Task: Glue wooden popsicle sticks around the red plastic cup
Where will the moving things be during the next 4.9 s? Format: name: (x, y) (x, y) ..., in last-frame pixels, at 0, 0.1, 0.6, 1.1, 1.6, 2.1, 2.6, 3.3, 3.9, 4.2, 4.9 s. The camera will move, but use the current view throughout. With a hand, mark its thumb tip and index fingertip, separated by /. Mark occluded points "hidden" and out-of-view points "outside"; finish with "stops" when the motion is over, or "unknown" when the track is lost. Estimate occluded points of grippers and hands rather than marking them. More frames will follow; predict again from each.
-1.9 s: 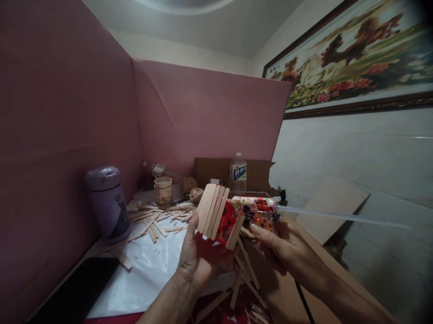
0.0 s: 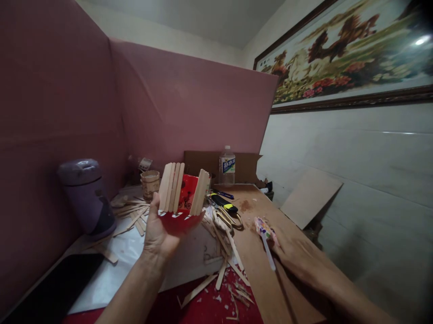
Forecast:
red plastic cup covered with popsicle sticks: (183, 195) (178, 192) (163, 188) (161, 189) (163, 190) (165, 190) (189, 200) (197, 204) stops
wooden popsicle stick: hidden hidden hidden hidden hidden (201, 207) (212, 208) (201, 202) (200, 203) (201, 203) (203, 205)
left hand: (160, 193)/(178, 188) (155, 191)/(174, 186) (138, 189)/(160, 181) (138, 190)/(161, 183) (141, 190)/(162, 184) (143, 191)/(163, 184) (167, 198)/(187, 196) (178, 201)/(193, 200) (179, 202)/(194, 201) (178, 202)/(194, 202) (183, 203)/(195, 202)
right hand: (273, 240)/(264, 231) (272, 242)/(264, 232) (214, 222)/(212, 225) (199, 218)/(202, 215) (196, 223)/(198, 216) (201, 212)/(197, 205) (214, 181)/(216, 178) (206, 178)/(210, 176) stops

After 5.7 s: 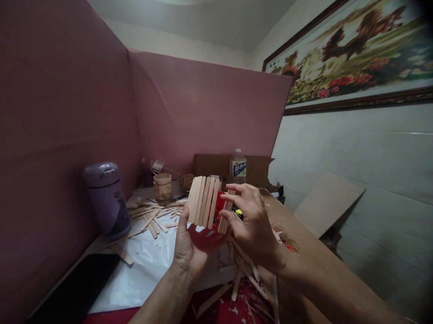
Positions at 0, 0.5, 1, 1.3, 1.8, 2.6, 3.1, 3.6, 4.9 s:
wooden popsicle stick: (214, 204) (215, 205) (215, 205) (216, 205) (218, 207) (217, 205) (217, 205) (222, 211) (217, 207)
right hand: (224, 206)/(220, 196) (219, 219)/(215, 201) (217, 220)/(217, 203) (219, 219)/(218, 203) (220, 222)/(219, 205) (218, 228)/(217, 207) (219, 222)/(219, 200) (223, 204)/(221, 204) (229, 196)/(228, 189)

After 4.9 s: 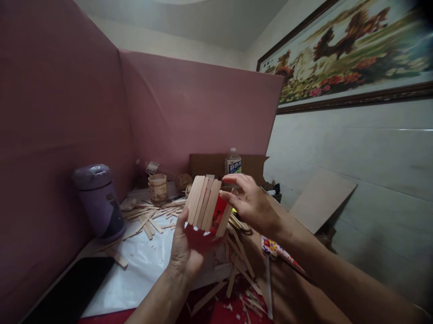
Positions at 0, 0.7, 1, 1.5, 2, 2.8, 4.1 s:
left hand: (191, 208)/(204, 204) (189, 208)/(201, 203) (192, 208)/(202, 202) (192, 208)/(201, 200) (192, 207)/(201, 199) (194, 209)/(200, 200) (187, 207)/(198, 197)
right hand: (222, 194)/(220, 187) (213, 229)/(209, 219) (211, 224)/(207, 208) (212, 220)/(208, 206) (215, 219)/(208, 208) (217, 211)/(212, 209) (216, 214)/(213, 216)

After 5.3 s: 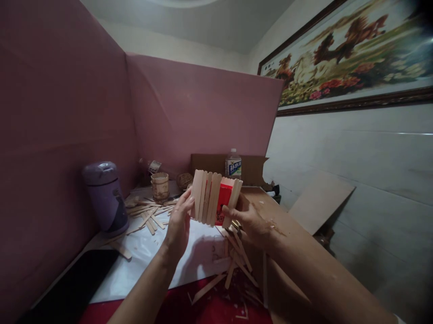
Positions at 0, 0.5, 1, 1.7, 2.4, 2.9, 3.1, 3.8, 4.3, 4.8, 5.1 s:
red plastic cup covered with popsicle sticks: (215, 199) (197, 225) (190, 232) (190, 232) (190, 232) (190, 232) (190, 232) (200, 199) (201, 186) (190, 188) (188, 192)
wooden popsicle stick: (214, 200) (189, 238) (180, 248) (180, 255) (180, 255) (180, 255) (180, 255) (197, 203) (195, 183) (183, 184) (183, 188)
left hand: (194, 197)/(195, 187) (177, 201)/(190, 200) (161, 204)/(174, 207) (186, 236)/(189, 235) (186, 236)/(191, 237) (180, 233)/(182, 213) (156, 233)/(151, 207) (174, 210)/(173, 191) (166, 189)/(192, 181) (160, 189)/(181, 177) (162, 194)/(179, 183)
right hand: (223, 205)/(218, 191) (196, 251)/(206, 205) (200, 248)/(208, 205) (189, 246)/(190, 241) (191, 245)/(195, 243) (192, 246)/(192, 234) (209, 236)/(212, 208) (209, 215)/(207, 196) (214, 191)/(211, 184) (222, 196)/(222, 184) (279, 250)/(279, 246)

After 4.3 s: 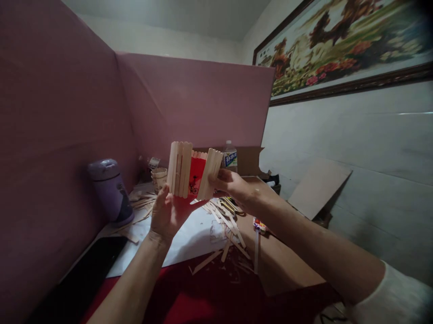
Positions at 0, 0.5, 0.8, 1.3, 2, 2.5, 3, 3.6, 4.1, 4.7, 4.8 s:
red plastic cup covered with popsicle sticks: (194, 175) (185, 178) (183, 182) (189, 187) (206, 196) stops
floral hot glue gun: (260, 225) (260, 225) (262, 220) (273, 212) (243, 205) (222, 205) (222, 206) (224, 205) (225, 202) (225, 197) (226, 196)
wooden popsicle stick: (186, 171) (176, 173) (178, 177) (185, 182) (202, 192) (203, 192) (203, 193) (203, 192) (204, 193) stops
left hand: (163, 180)/(187, 172) (158, 180)/(176, 169) (160, 185)/(175, 175) (168, 189)/(180, 181) (188, 199)/(198, 194) (188, 200)/(200, 199) stops
right hand: (204, 177)/(204, 173) (214, 183)/(215, 173) (269, 229)/(270, 226) (274, 216)/(270, 217) (240, 224)/(256, 242) (216, 224)/(205, 217) (218, 224)/(206, 216) (222, 224)/(208, 220) (221, 220)/(209, 218) (220, 213)/(208, 210) (221, 211)/(209, 206)

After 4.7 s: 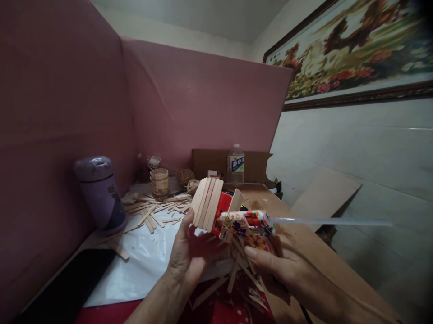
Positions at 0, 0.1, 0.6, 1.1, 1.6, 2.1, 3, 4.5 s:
red plastic cup covered with popsicle sticks: (215, 211) (215, 211) (217, 212) (217, 213) (218, 216) (219, 216) (220, 218) (212, 207)
floral hot glue gun: (250, 224) (251, 223) (254, 219) (258, 215) (262, 211) (264, 208) (267, 207) (277, 250)
wooden popsicle stick: (214, 206) (214, 206) (216, 208) (217, 209) (218, 210) (220, 211) (220, 212) (205, 199)
left hand: (196, 210)/(207, 211) (196, 210)/(207, 211) (198, 211)/(207, 211) (198, 212)/(207, 211) (198, 211)/(208, 213) (200, 211)/(209, 211) (201, 213)/(211, 212) (185, 204)/(201, 198)
right hand: (240, 244)/(219, 233) (241, 241)/(221, 228) (245, 242)/(258, 268) (249, 233)/(266, 261) (252, 229)/(271, 258) (254, 225)/(277, 260) (258, 223)/(278, 256) unknown

